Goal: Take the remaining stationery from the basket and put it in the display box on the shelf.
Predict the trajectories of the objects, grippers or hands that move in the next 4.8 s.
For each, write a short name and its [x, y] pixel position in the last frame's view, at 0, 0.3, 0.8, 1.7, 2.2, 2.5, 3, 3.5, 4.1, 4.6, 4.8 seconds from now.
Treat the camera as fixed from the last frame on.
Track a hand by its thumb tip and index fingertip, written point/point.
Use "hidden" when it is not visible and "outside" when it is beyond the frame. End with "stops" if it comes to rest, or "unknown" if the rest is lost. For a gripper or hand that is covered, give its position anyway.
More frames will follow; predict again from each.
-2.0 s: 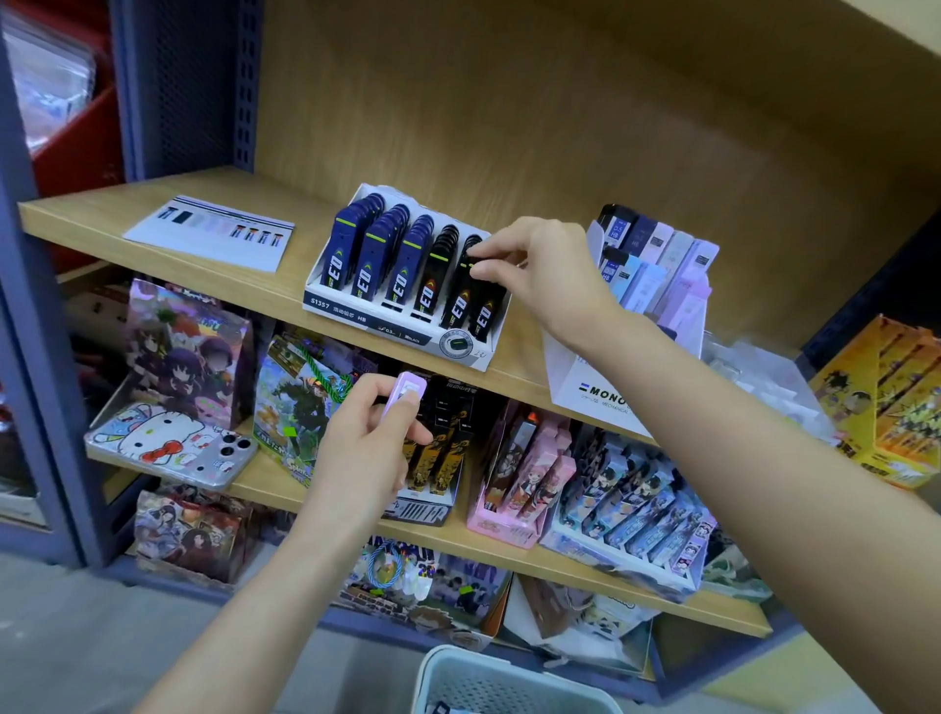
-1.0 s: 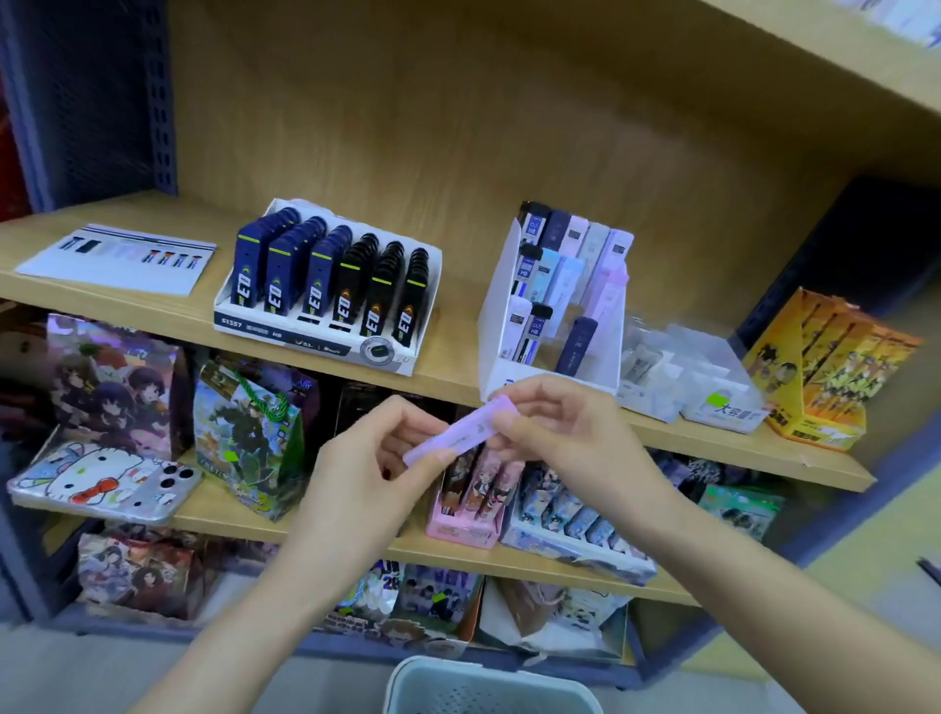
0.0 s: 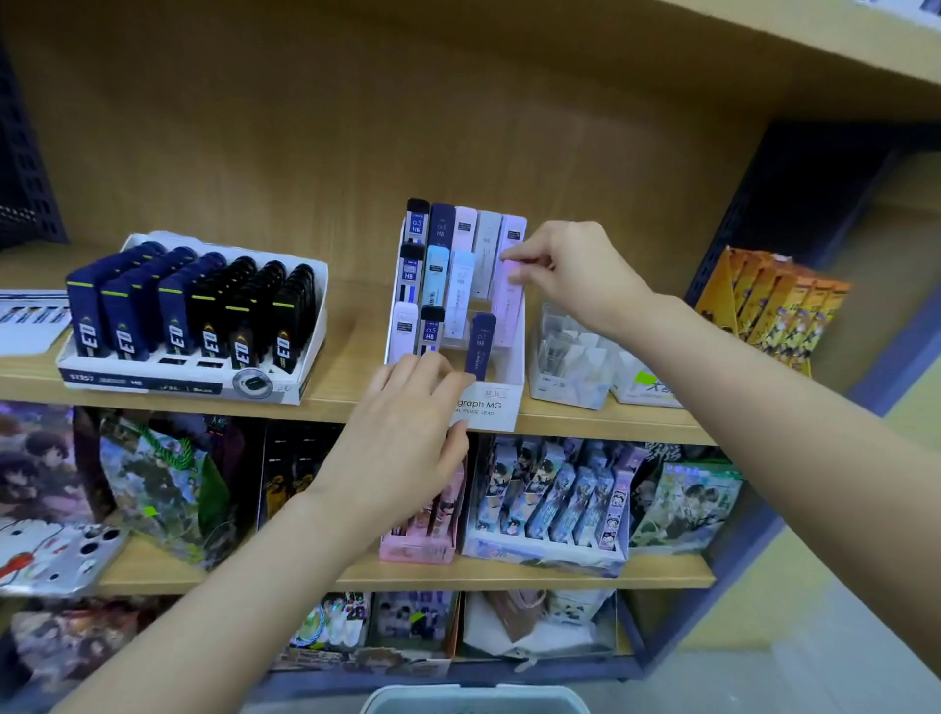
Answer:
pink pencil lead case: hidden hidden outside hidden hidden hidden hidden outside outside outside [444, 695]
left hand: [457, 421]/[460, 389] [454, 423]/[454, 388] [401, 699]/[401, 682] outside outside outside outside outside outside outside [425, 699]/[408, 713]
right hand: [510, 263]/[503, 258] [525, 274]/[518, 238] [549, 626]/[543, 625] outside outside outside outside outside outside outside [449, 712]/[427, 698]

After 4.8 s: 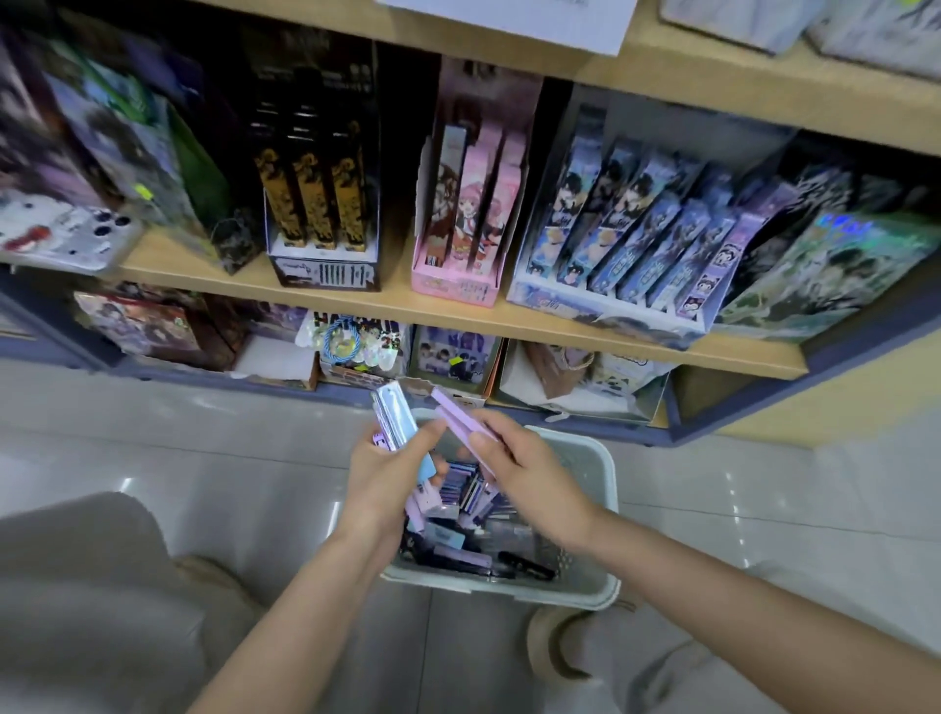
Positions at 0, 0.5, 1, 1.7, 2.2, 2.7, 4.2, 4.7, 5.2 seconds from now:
pink pencil lead case: [466, 418] [492, 331] outside outside outside stops
pink pencil lead case: [460, 434] [436, 358] [374, 122] [387, 131] [388, 103] outside outside stops
light blue pencil lead case: [404, 428] [344, 343] [259, 113] [291, 120] [281, 105] [349, 135] [435, 57] [448, 68] outside
pale pink pencil lead case: [426, 492] [374, 423] [298, 217] [316, 214] [316, 203] [341, 232] [310, 255] [308, 259] [305, 218]
holographic purple pencil lead case: [385, 424] [306, 345] [187, 87] [230, 95] [215, 81] [292, 105] [299, 101] [300, 93] [261, 116]
lavender pencil lead case: [409, 505] [358, 441] [277, 241] [298, 238] [301, 228] [316, 250] [284, 273] [278, 278] [275, 257]
left hand: [445, 418]/[426, 426] [387, 328]/[367, 338] [300, 63]/[266, 86] [320, 77]/[295, 99] [314, 47]/[281, 79] [364, 62]/[378, 109] [377, 76]/[394, 89] [342, 57]/[341, 111] [307, 83]/[328, 140]
right hand: [469, 432]/[448, 418] [485, 349]/[463, 321] outside outside outside outside outside [395, 50]/[407, 44] outside

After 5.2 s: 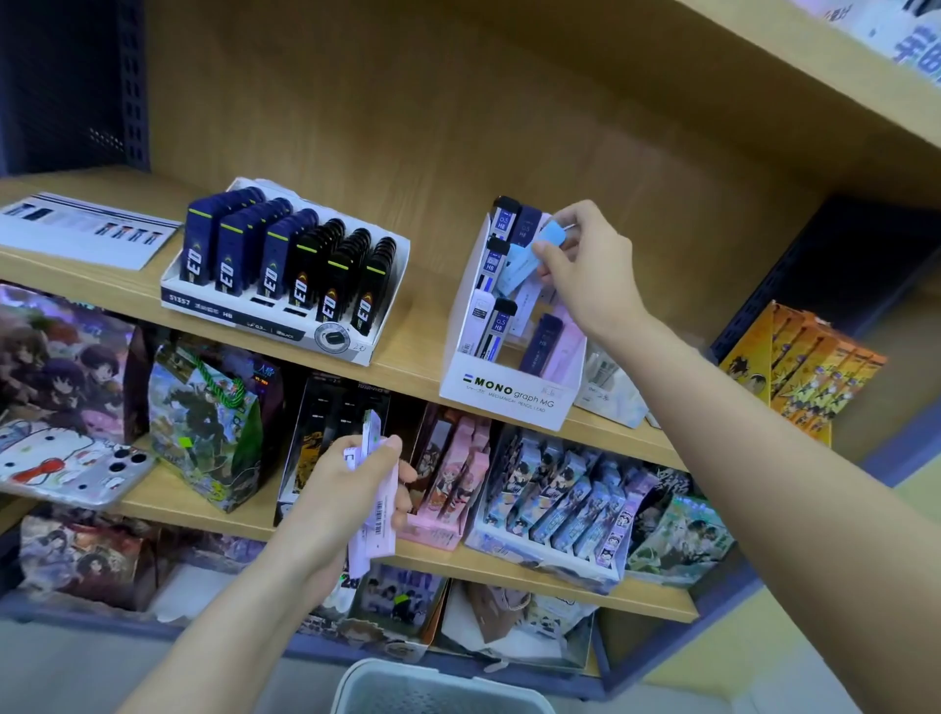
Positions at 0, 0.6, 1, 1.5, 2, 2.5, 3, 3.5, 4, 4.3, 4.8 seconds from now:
light blue pencil lead case: [531, 256] [515, 275] stops
pale pink pencil lead case: [382, 511] [378, 485] [375, 473] [422, 453] [535, 372] [585, 298] [523, 329] [522, 337] [545, 301] [576, 220] [554, 227]
holographic purple pencil lead case: [369, 449] [345, 450] [336, 439] [359, 438] [385, 459] [390, 469] [387, 462] [397, 464] [402, 451] [414, 429] [409, 424]
lavender pencil lead case: [357, 537] [354, 526] [354, 518] [369, 523] [372, 545] [360, 550] [360, 549] [358, 547] [358, 541] [364, 522] [354, 520]
left hand: [401, 436]/[405, 464] [374, 423]/[389, 441] [365, 413]/[383, 415] [387, 414]/[415, 411] [413, 440]/[402, 462] [402, 423]/[421, 445] [400, 434]/[405, 456] [401, 434]/[409, 449] [405, 422]/[420, 425] [416, 399]/[433, 401] [409, 392]/[426, 395]
right hand: [544, 237]/[547, 230] [516, 265]/[518, 246] [520, 255]/[520, 246] [419, 451]/[426, 459] [532, 338]/[499, 361] [595, 289]/[596, 274] [529, 307]/[525, 293] [521, 327]/[523, 299] [555, 284]/[565, 266] [601, 202]/[608, 190] [571, 207]/[570, 191]

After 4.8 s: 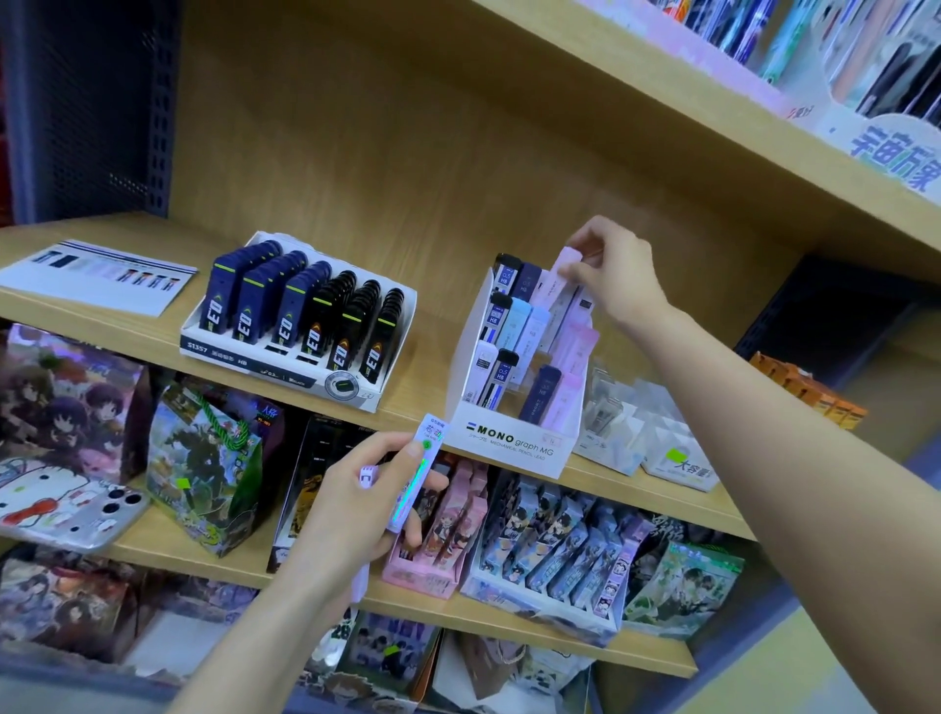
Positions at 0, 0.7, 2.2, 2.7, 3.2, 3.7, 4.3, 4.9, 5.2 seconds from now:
holographic purple pencil lead case: [416, 473] [406, 476] [491, 464] [723, 384] [695, 402] [682, 406] [688, 401] stops
lavender pencil lead case: [360, 570] [354, 570] [384, 546] [464, 490] [578, 506] [647, 461] [661, 471] [625, 339] [566, 327]
left hand: [416, 441]/[432, 443] [408, 450]/[412, 472] [444, 485]/[429, 473] [461, 467]/[480, 492] [574, 479]/[574, 514] [647, 450]/[656, 458] [661, 480]/[682, 472] [511, 450]/[498, 422] [489, 474]/[504, 425]
right hand: [569, 265]/[568, 251] [561, 281]/[561, 268] [524, 454]/[516, 438] [743, 369]/[744, 361] [715, 378]/[711, 371] [694, 381]/[691, 373] [669, 474]/[666, 472] [655, 331]/[641, 323] [582, 307]/[578, 305]

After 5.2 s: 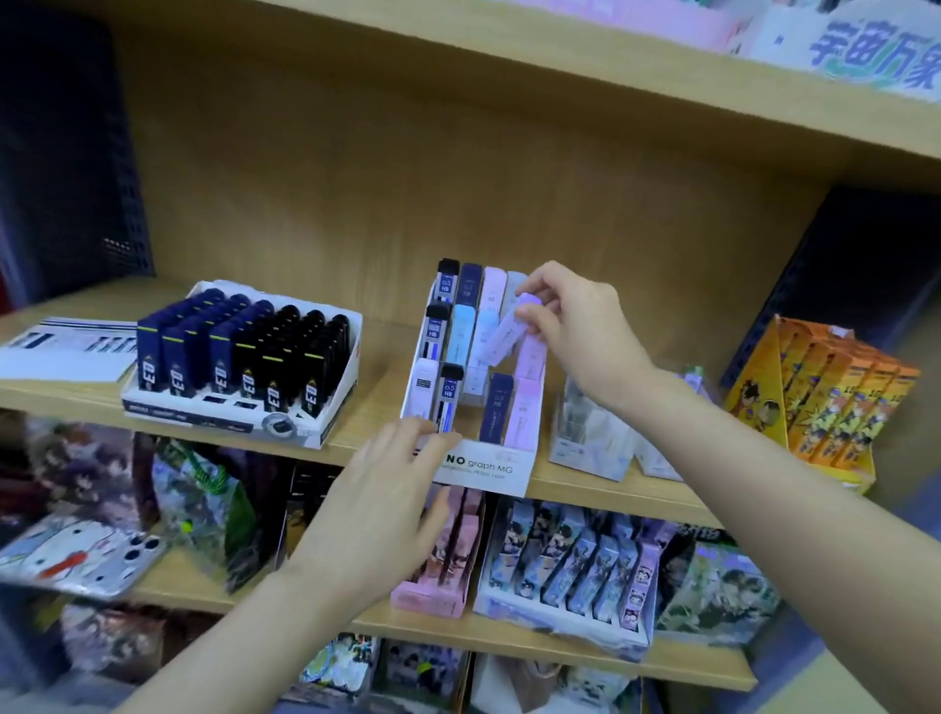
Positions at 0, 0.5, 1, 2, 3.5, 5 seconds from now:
lavender pencil lead case: [509, 330] [487, 310] [420, 393] hidden hidden hidden
left hand: [441, 501]/[453, 446] [445, 485]/[459, 430] [418, 497]/[430, 449] outside outside outside
right hand: [524, 305]/[519, 304] [505, 269]/[497, 273] [407, 382]/[416, 366] outside outside outside

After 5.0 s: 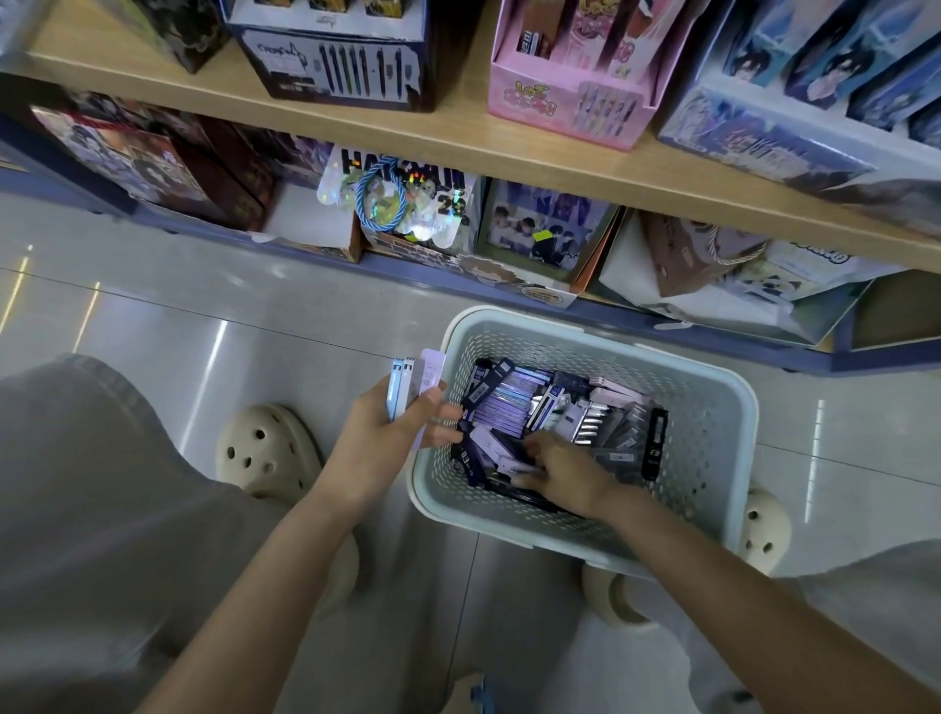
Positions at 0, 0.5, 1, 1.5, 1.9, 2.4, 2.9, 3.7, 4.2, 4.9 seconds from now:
bunch of blue and purple lead cases: [415, 389] [414, 394] [412, 397] [432, 389] [422, 385] [340, 297] hidden hidden hidden hidden
lavender pencil lead case: [504, 450] [505, 449] [498, 440] [491, 392] [528, 369] hidden hidden hidden hidden hidden
left hand: [436, 389]/[446, 391] [434, 394]/[446, 392] [433, 398]/[444, 396] [470, 384]/[465, 389] [461, 348]/[432, 406] [417, 188]/[319, 288] unknown
right hand: [510, 479]/[519, 449] [509, 457]/[529, 467] [485, 453]/[499, 439] [460, 410]/[458, 403] [486, 379]/[496, 370] unknown

